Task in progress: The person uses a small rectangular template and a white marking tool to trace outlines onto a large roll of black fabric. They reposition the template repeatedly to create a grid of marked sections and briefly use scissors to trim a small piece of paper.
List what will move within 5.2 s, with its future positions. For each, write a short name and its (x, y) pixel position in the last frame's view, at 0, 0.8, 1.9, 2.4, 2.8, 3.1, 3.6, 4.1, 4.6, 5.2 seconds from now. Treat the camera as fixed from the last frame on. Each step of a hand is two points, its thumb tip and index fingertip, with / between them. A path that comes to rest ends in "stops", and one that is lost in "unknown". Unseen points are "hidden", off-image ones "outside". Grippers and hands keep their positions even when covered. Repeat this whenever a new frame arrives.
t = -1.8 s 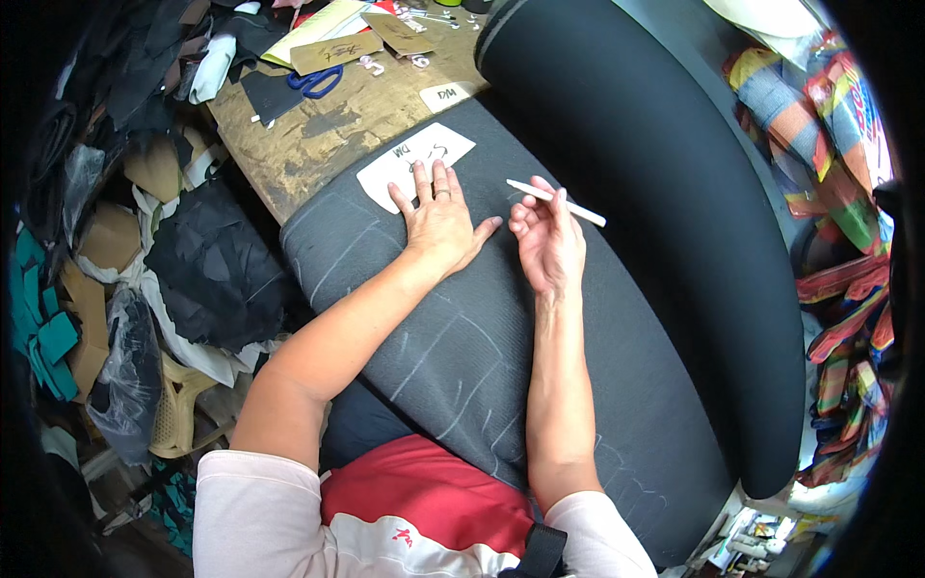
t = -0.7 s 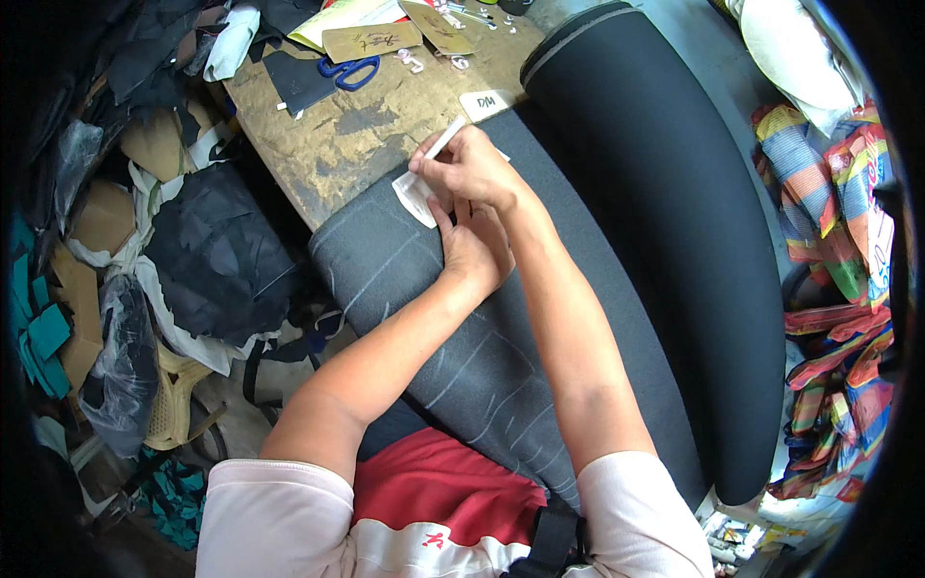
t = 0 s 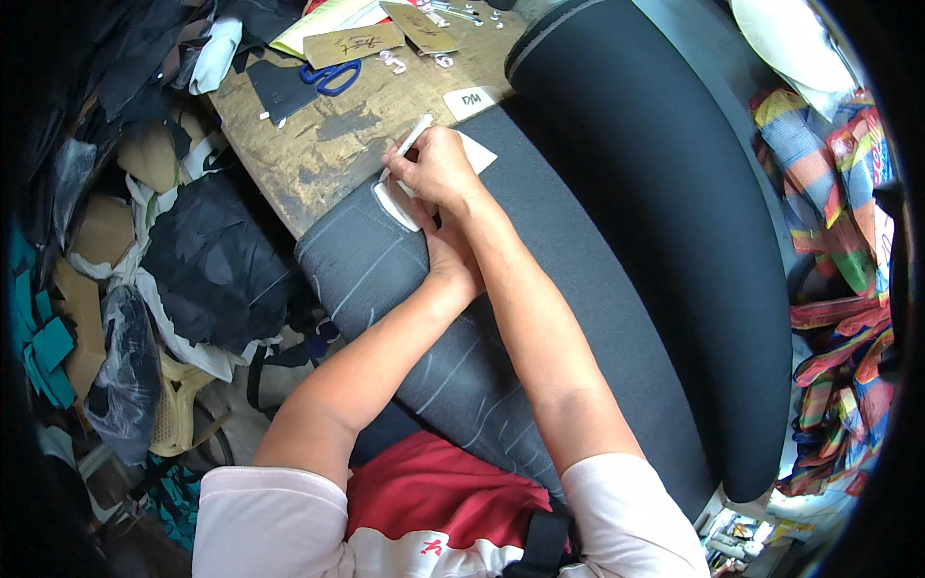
cardboard template marked 5-6: (431, 179) (435, 183) (462, 219) (472, 217) (472, 218) (472, 219) (489, 204) (525, 211) (517, 258) (502, 261)
white marking pencil: (405, 147) (525, 152) (515, 231) (525, 220) (530, 172) (555, 206) (461, 262) (594, 283) (556, 276) (556, 221)
left hand: (495, 247)/(473, 188) (435, 177)/(465, 148) (446, 190)/(458, 174) (455, 242)/(473, 189) (454, 243)/(472, 190) (453, 242)/(472, 187) (456, 230)/(470, 185) (503, 224)/(512, 206) (478, 271)/(505, 220) (460, 291)/(495, 233)
right hand: (392, 160)/(395, 159) (513, 145)/(513, 149) (485, 243)/(511, 212) (509, 214)/(525, 194) (518, 162)/(516, 163) (544, 197)/(542, 199) (439, 261)/(441, 257) (600, 262)/(565, 254) (521, 262)/(552, 247) (550, 209)/(543, 212)

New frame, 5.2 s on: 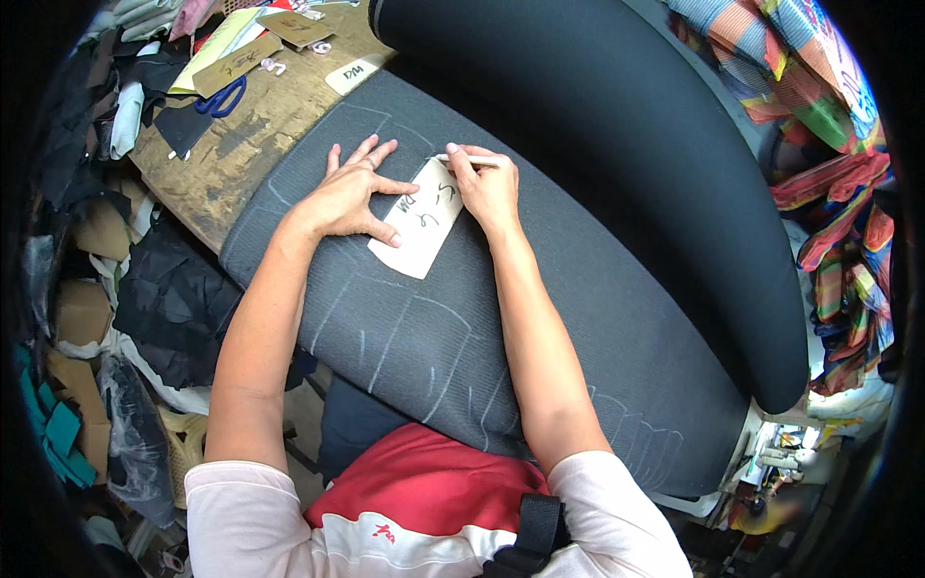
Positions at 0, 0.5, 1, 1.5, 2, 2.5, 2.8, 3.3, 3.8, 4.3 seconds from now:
cardboard template marked 5-6: (423, 217) (422, 215) (426, 206) (426, 208) (499, 217) (470, 237) (465, 245) (468, 245) (473, 242) (473, 231)
white marking pencil: (468, 159) (467, 201) (402, 281) (542, 237) (542, 229) (511, 241) (522, 195) (545, 207) (499, 273) (477, 297)
left hand: (388, 258)/(410, 191) (388, 254)/(409, 190) (384, 247)/(406, 187) (434, 194)/(421, 175) (443, 205)/(463, 196) (422, 283)/(456, 212) (422, 288)/(458, 214) (426, 287)/(460, 214) (436, 283)/(462, 217) (431, 273)/(462, 210)
right hand: (455, 148)/(453, 155) (462, 194)/(469, 199) (387, 274)/(391, 268) (539, 209)/(515, 204) (505, 231)/(528, 202) (496, 243)/(512, 220) (512, 186)/(512, 183) (536, 201)/(531, 205) (497, 260)/(502, 261) (458, 296)/(462, 299)

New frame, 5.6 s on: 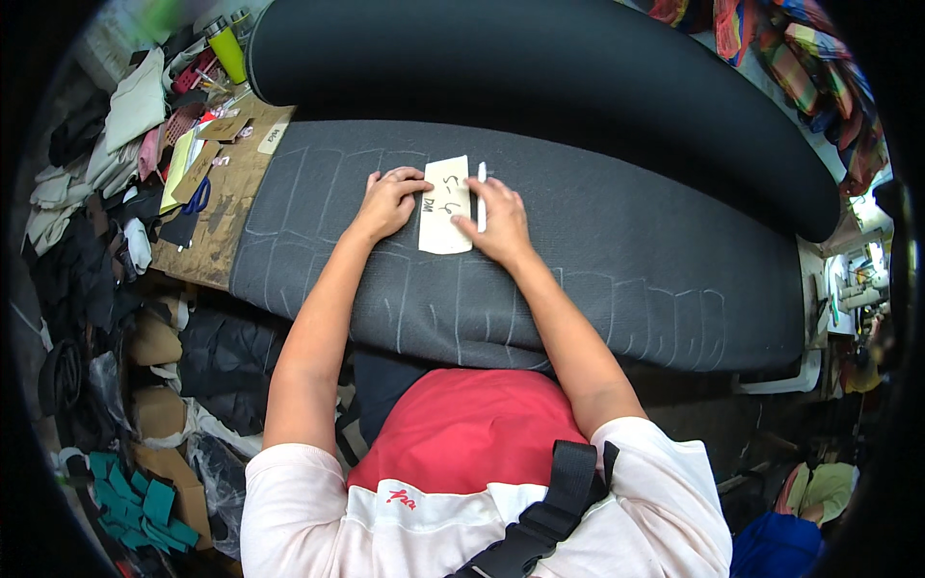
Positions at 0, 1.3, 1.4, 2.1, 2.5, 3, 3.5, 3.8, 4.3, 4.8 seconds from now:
cardboard template marked 5-6: (445, 205) hidden hidden (448, 198) (449, 199) (468, 188) stops
white marking pencil: (481, 197) (478, 156) (475, 191) (456, 237) (456, 231) (526, 150) (497, 156) (492, 159) (498, 168) (490, 161)
right hand: (462, 207)/(471, 178) (470, 153)/(473, 156) (468, 192)/(472, 193) (446, 242)/(451, 248) (452, 239)/(455, 245) (514, 149)/(522, 130) (494, 168)/(512, 141) (498, 148)/(498, 139) (509, 160)/(508, 162) (496, 168)/(492, 156)

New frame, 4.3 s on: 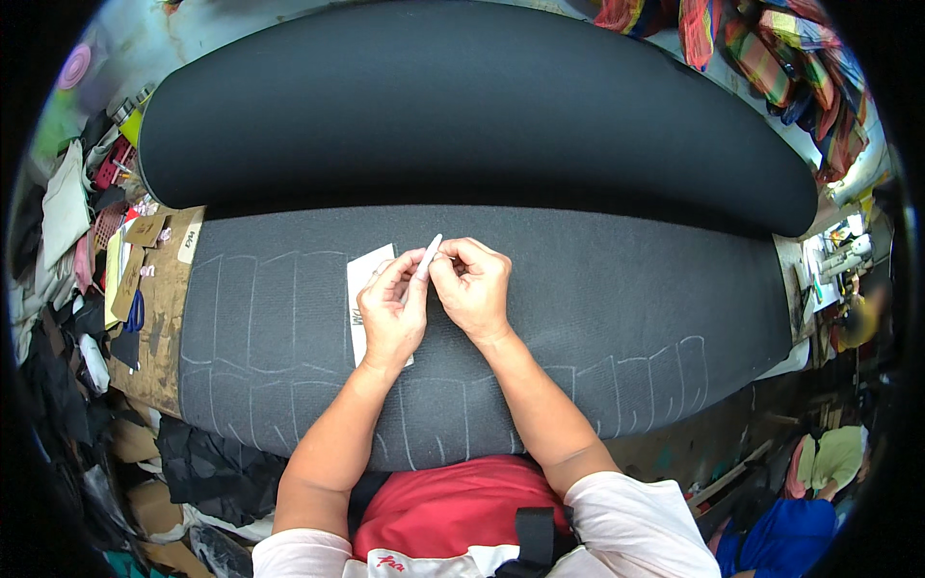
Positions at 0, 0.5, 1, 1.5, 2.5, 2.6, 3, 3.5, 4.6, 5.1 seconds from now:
white marking pencil: (425, 263) (416, 254) (407, 258) (410, 263) (418, 270) (412, 267) (446, 297) (458, 289) (528, 245) (450, 261)
short white paper strip: hidden hidden hidden hidden hidden hidden (418, 271) (422, 267) (173, 233) hidden
left hand: (425, 270)/(423, 251) (416, 263)/(415, 244) (396, 255)/(400, 249) (393, 258)/(398, 256) (400, 259)/(407, 263) (402, 260)/(410, 264) (412, 268)/(419, 273) (399, 268)/(406, 273) (168, 245)/(165, 254) (379, 226)/(385, 203)
right hand: (437, 253)/(436, 254) (422, 263)/(417, 248) (420, 270)/(411, 262) (420, 271)/(417, 262) (417, 273)/(409, 250) (415, 269)/(406, 250) (420, 256)/(412, 254) (437, 257)/(435, 250) (523, 243)/(540, 204) (448, 254)/(433, 241)

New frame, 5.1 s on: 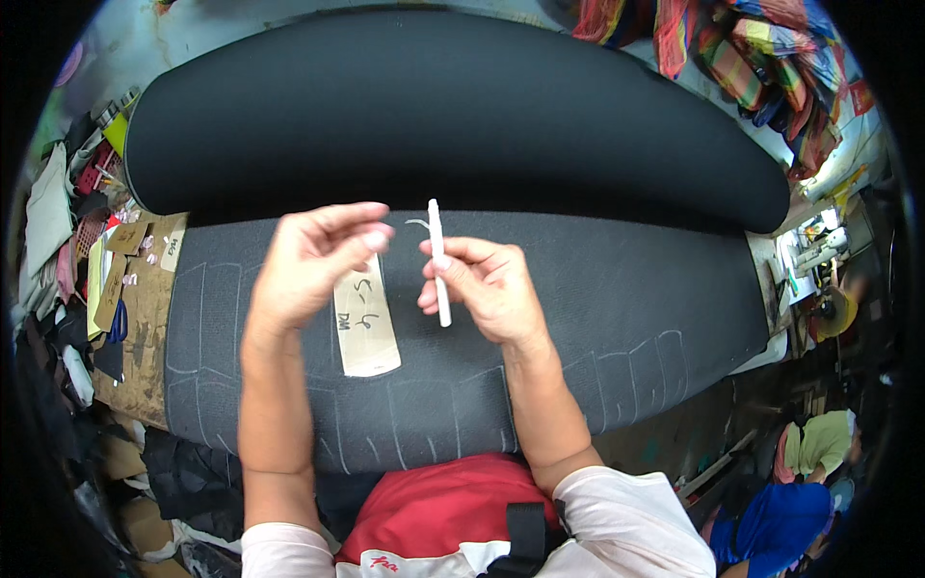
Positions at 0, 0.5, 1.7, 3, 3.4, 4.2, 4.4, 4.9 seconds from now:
white marking pencil: (438, 263) (421, 235) (403, 214) (433, 201) (445, 202) (457, 208) (444, 197) (445, 211)
left hand: (370, 230)/(374, 209) (401, 212)/(399, 178) (376, 190)/(388, 183) (431, 217)/(427, 172) (434, 218)/(448, 185) (442, 222)/(458, 189) (438, 210)/(426, 161) (401, 190)/(407, 170)
right hand: (436, 257)/(421, 245) (407, 238)/(404, 230) (398, 236)/(392, 225) (426, 218)/(443, 196) (442, 213)/(457, 200) (447, 213)/(463, 206) (442, 217)/(457, 198) (448, 221)/(456, 195)

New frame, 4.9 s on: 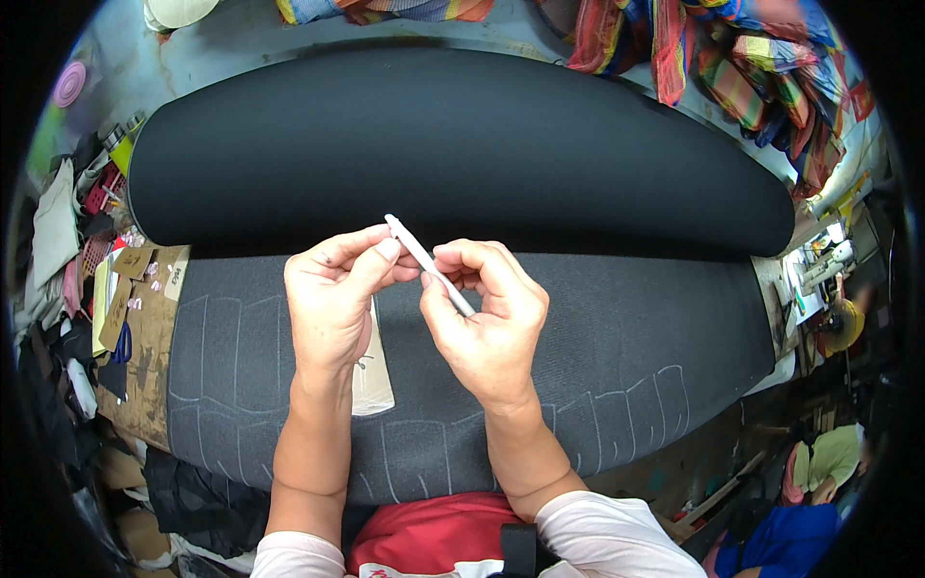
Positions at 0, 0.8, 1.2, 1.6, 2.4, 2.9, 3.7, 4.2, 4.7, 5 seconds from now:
white marking pencil: (429, 266) (412, 258) (441, 283) (456, 284) (469, 283) (470, 284) (472, 287) (472, 289) (480, 283) (484, 281)
long white paper strip: hidden (389, 240) (407, 243) (412, 245) (411, 235) (399, 229) (391, 226) (387, 225) (387, 220) (386, 217)
left hand: (385, 244)/(391, 224) (375, 240)/(387, 242) (381, 247)/(393, 248) (373, 251)/(388, 252) (344, 244)/(358, 244) (321, 235)/(338, 238) (295, 229)/(311, 229) (283, 225)/(296, 225) unknown
right hand: (433, 275)/(439, 250) (413, 267)/(410, 243) (434, 245)/(412, 236) (452, 236)/(439, 238) (485, 228)/(465, 225) (494, 225)/(474, 224) (499, 224)/(483, 221) (509, 223)/(487, 225) (514, 223)/(494, 221) (518, 225)/(498, 215)

